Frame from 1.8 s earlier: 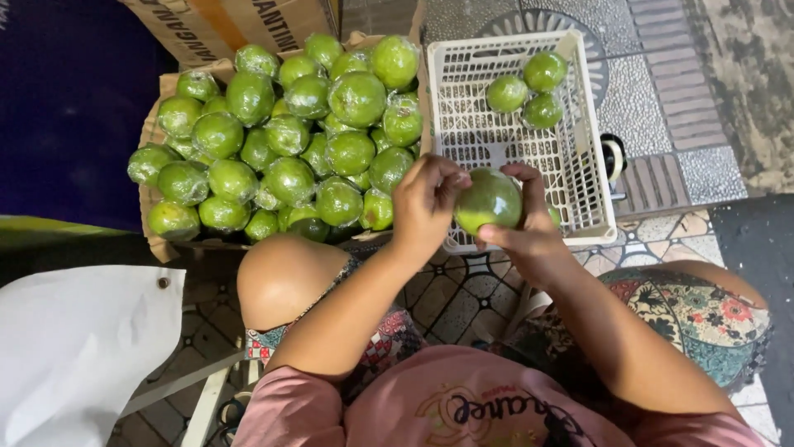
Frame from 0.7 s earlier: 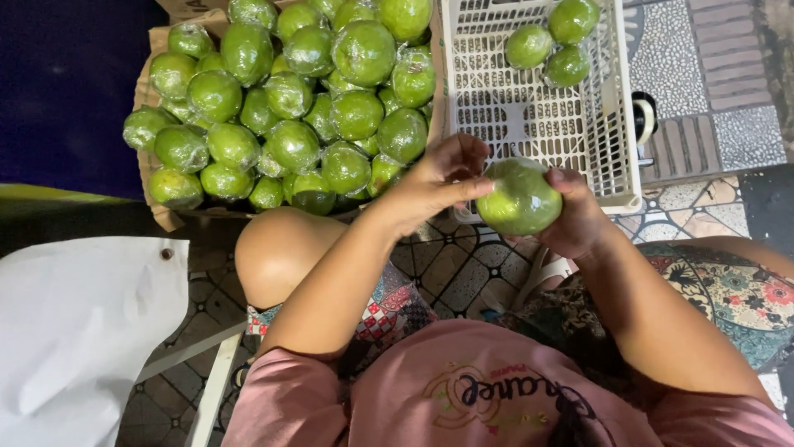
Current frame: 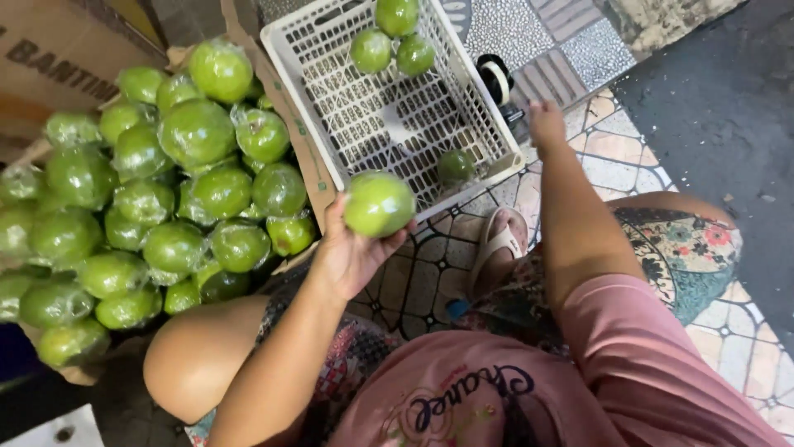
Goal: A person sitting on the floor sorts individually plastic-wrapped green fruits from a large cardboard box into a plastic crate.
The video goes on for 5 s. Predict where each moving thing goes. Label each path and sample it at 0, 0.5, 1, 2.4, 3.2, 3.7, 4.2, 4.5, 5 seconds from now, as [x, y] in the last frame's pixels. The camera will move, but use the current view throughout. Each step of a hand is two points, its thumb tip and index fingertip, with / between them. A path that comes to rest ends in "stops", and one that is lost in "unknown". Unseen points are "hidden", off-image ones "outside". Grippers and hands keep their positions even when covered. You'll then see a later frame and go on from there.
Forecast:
plastic-wrapped green fruit: [378, 205] [376, 199] [384, 194] [358, 185] [353, 193] [346, 192] [347, 185] [346, 193] [365, 148]
left hand: [346, 192]/[382, 188] [343, 189]/[375, 186] [352, 183]/[383, 180] [349, 190]/[341, 155] [346, 199]/[342, 161] [356, 226]/[336, 165] [373, 204]/[321, 161] [352, 211]/[321, 161] [255, 207]/[248, 143]
right hand: [534, 99]/[532, 105] [506, 105]/[505, 113] [527, 123]/[520, 124] [375, 187]/[375, 170] [362, 198]/[356, 192] [368, 192]/[345, 180] [358, 176]/[350, 152] [352, 149]/[342, 127] [350, 143]/[346, 136]

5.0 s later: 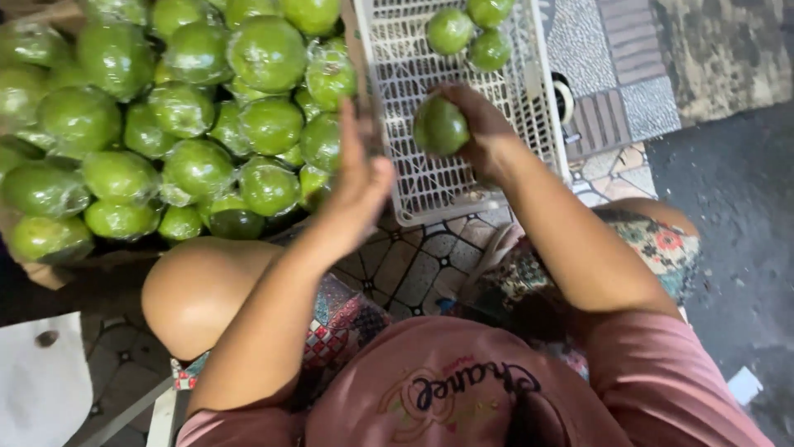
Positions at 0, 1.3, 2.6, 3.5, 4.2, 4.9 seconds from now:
plastic-wrapped green fruit: [440, 125] [452, 178] stops
plastic-wrapped green fruit: [449, 31] [443, 26] [424, 162] [395, 168] [374, 159] [369, 148]
left hand: [377, 154]/[351, 81] [359, 206]/[362, 214] [387, 129]/[421, 118] [387, 160]/[386, 119] [356, 156]/[353, 111] [338, 141]/[346, 111]
right hand: [432, 116]/[424, 108] [444, 55]/[426, 26] [477, 154]/[467, 161] [440, 163]/[423, 152] [435, 154]/[428, 151] [469, 150]/[477, 127]

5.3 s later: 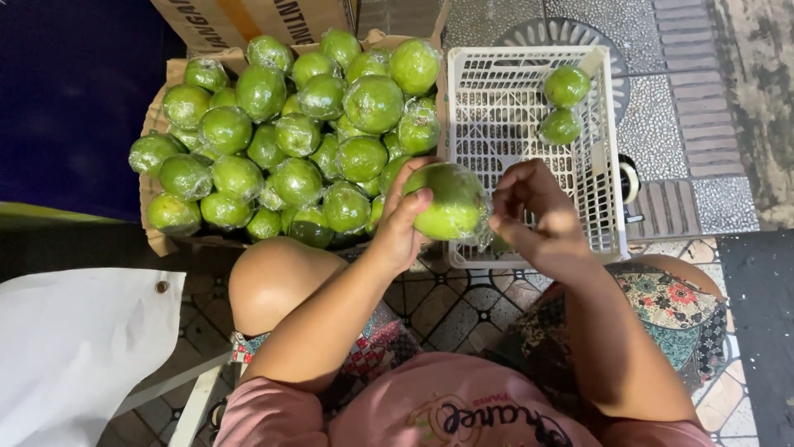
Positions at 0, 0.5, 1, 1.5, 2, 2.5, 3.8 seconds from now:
plastic-wrapped green fruit: [444, 201] [440, 200] [448, 201] [445, 199] [446, 199] [446, 197] [456, 213]
left hand: [425, 192]/[436, 160] [432, 191]/[431, 165] [437, 178]/[441, 173] [430, 175]/[434, 170] [431, 183]/[431, 164] [428, 176]/[434, 168] [439, 177]/[464, 191]
right hand: [495, 220]/[502, 191] [511, 185]/[507, 191] [505, 208]/[506, 197] [528, 183]/[528, 189] [495, 202]/[497, 203] [512, 194]/[518, 202] [470, 257]/[482, 169]

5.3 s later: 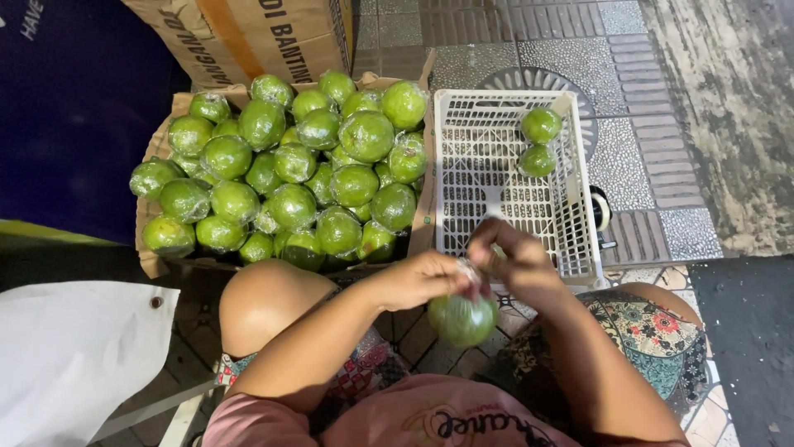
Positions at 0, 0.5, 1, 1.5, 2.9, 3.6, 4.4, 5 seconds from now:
plastic-wrapped green fruit: [463, 313] [450, 230] [437, 237] [457, 242] [458, 233] [469, 255] [482, 252] [478, 249]
left hand: [467, 287]/[482, 292] [422, 200]/[432, 201] [417, 199]/[425, 202] [428, 207]/[429, 212] [438, 235]/[434, 228] [448, 236]/[480, 247] [473, 236]/[486, 246] [470, 234]/[482, 245]
right hand: [477, 249]/[472, 255] [467, 237]/[452, 205] [454, 252]/[451, 215] [491, 213]/[448, 223] [499, 215]/[450, 231] [506, 243]/[500, 230] [597, 229]/[601, 239] [603, 248]/[599, 251]

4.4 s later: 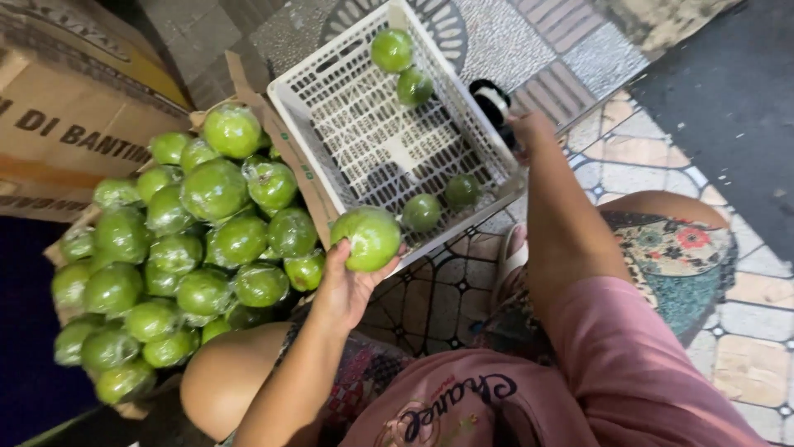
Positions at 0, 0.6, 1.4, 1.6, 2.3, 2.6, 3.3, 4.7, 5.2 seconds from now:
plastic-wrapped green fruit: [366, 238] [360, 238] [352, 240] [347, 241] [327, 237] [306, 263] [320, 264] [336, 257] [320, 252]
left hand: [341, 235]/[373, 226] [336, 235]/[368, 228] [328, 239]/[362, 227] [327, 240]/[354, 221] [315, 248]/[314, 208] [307, 266]/[312, 222] [313, 273]/[319, 229] [364, 295]/[319, 233] [355, 252]/[308, 232]
right hand: [502, 117]/[514, 121] [526, 125]/[526, 130] [531, 143]/[532, 146] [567, 115]/[565, 117] [323, 228]/[336, 219] [327, 264]/[297, 252] [349, 260]/[311, 256] [373, 247]/[348, 231] [328, 257]/[316, 234]

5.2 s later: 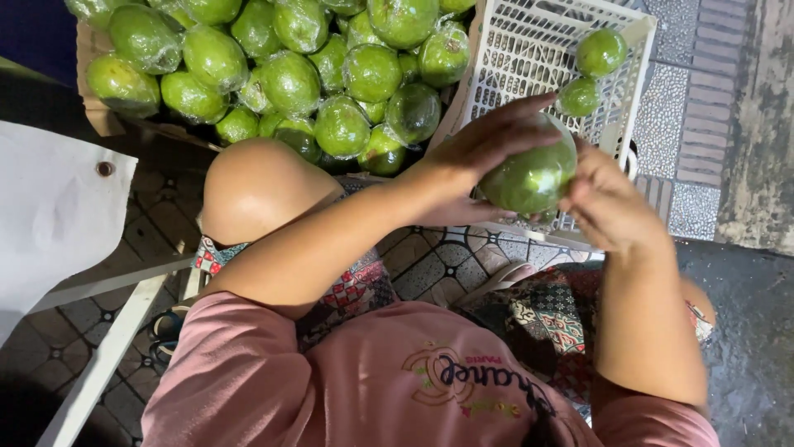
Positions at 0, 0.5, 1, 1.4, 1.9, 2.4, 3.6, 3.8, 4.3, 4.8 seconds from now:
plastic-wrapped green fruit: [528, 168] [490, 153] [491, 169] [494, 167] [488, 171] [488, 168] [475, 127] [467, 130] [487, 151] [477, 142]
left hand: [524, 191]/[552, 144] [467, 101]/[521, 134] [485, 117]/[498, 133] [489, 114]/[501, 139] [494, 125]/[496, 137] [488, 117]/[495, 130] [449, 92]/[474, 87] [437, 94]/[475, 89] [469, 114]/[493, 107] [449, 98]/[485, 106]
right hand: [575, 184]/[539, 151] [486, 198]/[534, 126] [532, 178]/[524, 176] [545, 174]/[543, 183] [510, 186]/[525, 186] [528, 177]/[530, 188] [560, 195]/[548, 209] [571, 174]/[568, 176] [519, 186]/[526, 182] [537, 193]/[531, 189]

